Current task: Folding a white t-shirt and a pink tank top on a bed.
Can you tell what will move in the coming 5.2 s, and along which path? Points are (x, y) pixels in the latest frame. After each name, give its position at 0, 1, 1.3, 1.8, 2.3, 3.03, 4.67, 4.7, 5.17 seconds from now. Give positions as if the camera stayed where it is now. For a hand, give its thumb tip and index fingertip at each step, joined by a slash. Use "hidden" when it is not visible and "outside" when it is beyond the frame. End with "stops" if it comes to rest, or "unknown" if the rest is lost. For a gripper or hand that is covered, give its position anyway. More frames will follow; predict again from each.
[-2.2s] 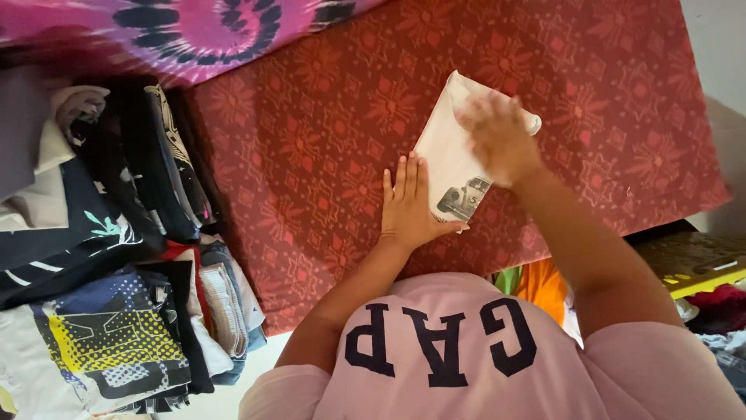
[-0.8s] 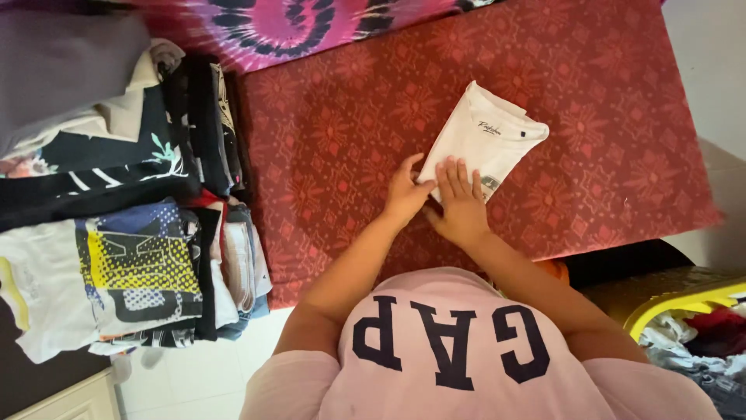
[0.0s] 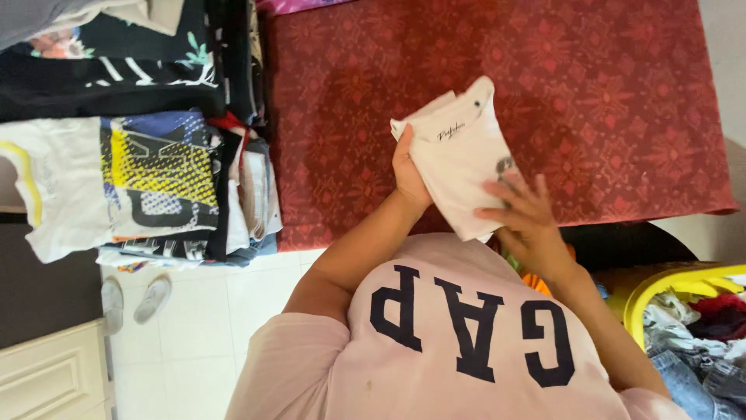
white printed t-shirt: (458, 157) (80, 189) (116, 167) (175, 156) stops
pink tank top: hidden hidden hidden hidden (722, 373) outside (736, 161) (731, 152) (561, 73)
left hand: (410, 121)/(444, 110) outside (47, 178)/outside (162, 163)/(115, 135) (388, 136)/(386, 96) (497, 220)/(511, 188) (584, 140)/(588, 140) (586, 136)/(600, 112) outside
right hand: (495, 224)/(477, 212) (203, 163)/(195, 180) (221, 170)/(190, 177) (232, 213)/(202, 178) (525, 189)/(527, 171) (690, 403)/outside (738, 163)/(736, 160) (738, 163)/(736, 160) unknown

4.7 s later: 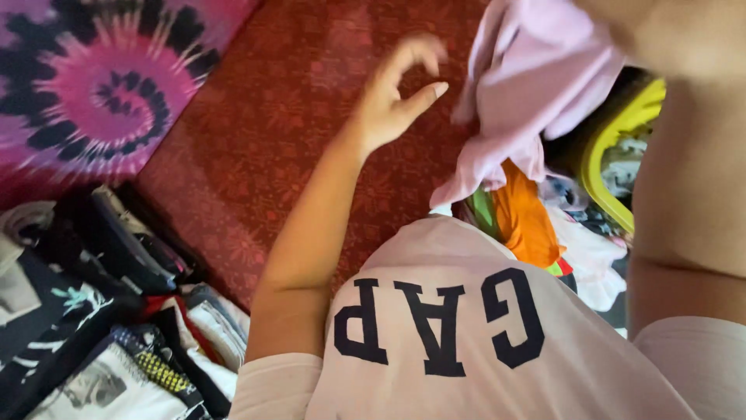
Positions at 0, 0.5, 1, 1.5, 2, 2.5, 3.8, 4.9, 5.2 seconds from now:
pink tank top: (536, 87) (373, 63) (147, 55) (320, 77) (323, 93) (329, 118) (259, 148) (267, 166) (259, 180)
left hand: (448, 91)/(439, 66) (257, 35)/(259, 28) (51, 57)/(45, 38) (276, 138)/(256, 132) (392, 194)/(387, 192) (406, 167)/(400, 160) (349, 163)/(348, 148) (323, 166)/(312, 148) (325, 154)/(325, 142)

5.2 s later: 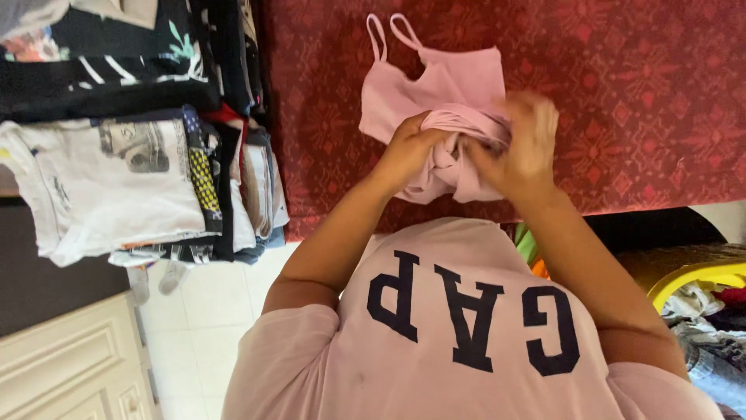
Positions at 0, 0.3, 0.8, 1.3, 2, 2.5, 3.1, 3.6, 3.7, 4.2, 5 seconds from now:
pink tank top: (443, 123) (458, 131) (464, 135) (443, 140) (465, 134) (475, 142) (471, 130) (459, 129) (464, 132) (460, 122) (436, 120)
left hand: (448, 135)/(457, 125) (453, 117)/(456, 102) (468, 142)/(480, 123) (421, 136)/(431, 114) (434, 116)/(445, 100) (445, 106)/(447, 89) (453, 102)/(475, 105) (462, 122)/(474, 120) (469, 132)/(482, 126) (356, 83)/(341, 49) (415, 89)/(427, 85)
right hand: (469, 127)/(497, 104) (482, 176)/(476, 166) (486, 169)/(527, 120) (478, 158)/(473, 135) (478, 135)/(485, 114) (475, 132)/(482, 106) (508, 116)/(522, 72) (475, 152)/(472, 130) (467, 159)/(464, 135) (622, 87)/(640, 91) (480, 160)/(473, 129)

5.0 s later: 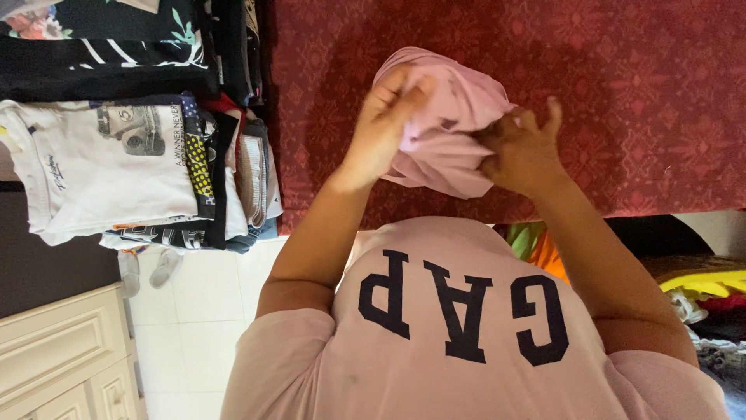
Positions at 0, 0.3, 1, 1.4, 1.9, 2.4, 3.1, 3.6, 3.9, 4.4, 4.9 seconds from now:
pink tank top: (443, 123) (445, 118) (443, 118) (453, 129) (461, 133) (459, 131) (477, 110) (475, 103) (493, 73) (484, 82) (501, 111)
left hand: (427, 89)/(439, 86) (380, 128)/(372, 113) (455, 136)/(434, 122) (401, 80)/(413, 81) (405, 104)/(427, 73) (416, 117)/(428, 53) (431, 66)/(429, 12) (390, 166)/(389, 162) (413, 112)/(412, 105) (421, 101)/(418, 81) (389, 87)/(392, 70)
right hand: (483, 166)/(478, 135) (499, 143)/(509, 143) (497, 144)/(491, 112) (535, 140)/(515, 128) (517, 112)/(510, 114) (524, 156)/(532, 153) (576, 78)/(580, 63) (522, 155)/(540, 127) (585, 88)/(594, 87) (485, 134)/(505, 118) (645, 147)/(657, 109)

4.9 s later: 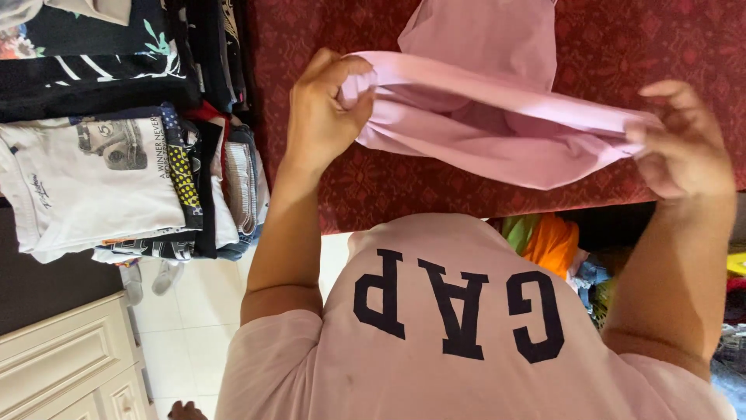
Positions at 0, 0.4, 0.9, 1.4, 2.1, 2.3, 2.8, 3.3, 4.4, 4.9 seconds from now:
pink tank top: (484, 105) (491, 96) (485, 123) (478, 145) (467, 162) (469, 161) (466, 168) (460, 174) (524, 140) outside
left hand: (369, 88)/(370, 72) (345, 74)/(341, 60) (325, 170)/(352, 162) (407, 155)/(397, 156) (412, 125)/(401, 102) (420, 134)/(413, 115) (405, 111)/(396, 98) (366, 117)/(386, 105) outside outside
right hand: (632, 133)/(642, 93) (679, 125)/(665, 90) (608, 195)/(598, 187) (542, 162)/(552, 163) (566, 118)/(557, 117) (534, 112)/(543, 116) (535, 116)/(532, 124) (520, 150)/(514, 128) (704, 169)/(734, 177) unknown

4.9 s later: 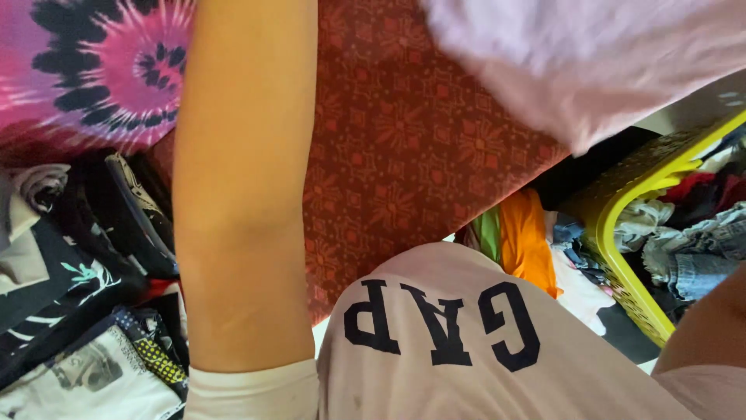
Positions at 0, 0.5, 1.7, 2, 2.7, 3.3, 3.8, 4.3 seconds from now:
pink tank top: (583, 58) (518, 69) (423, 130) (411, 123) (421, 98) (428, 96) (431, 99) (434, 96)
left hand: (295, 14)/outside (301, 5)/outside (266, 122)/(259, 114) (208, 179)/(177, 168) (360, 218)/(356, 213) (353, 214)/(357, 209) (354, 227)/(355, 229) (367, 181)/(357, 159)

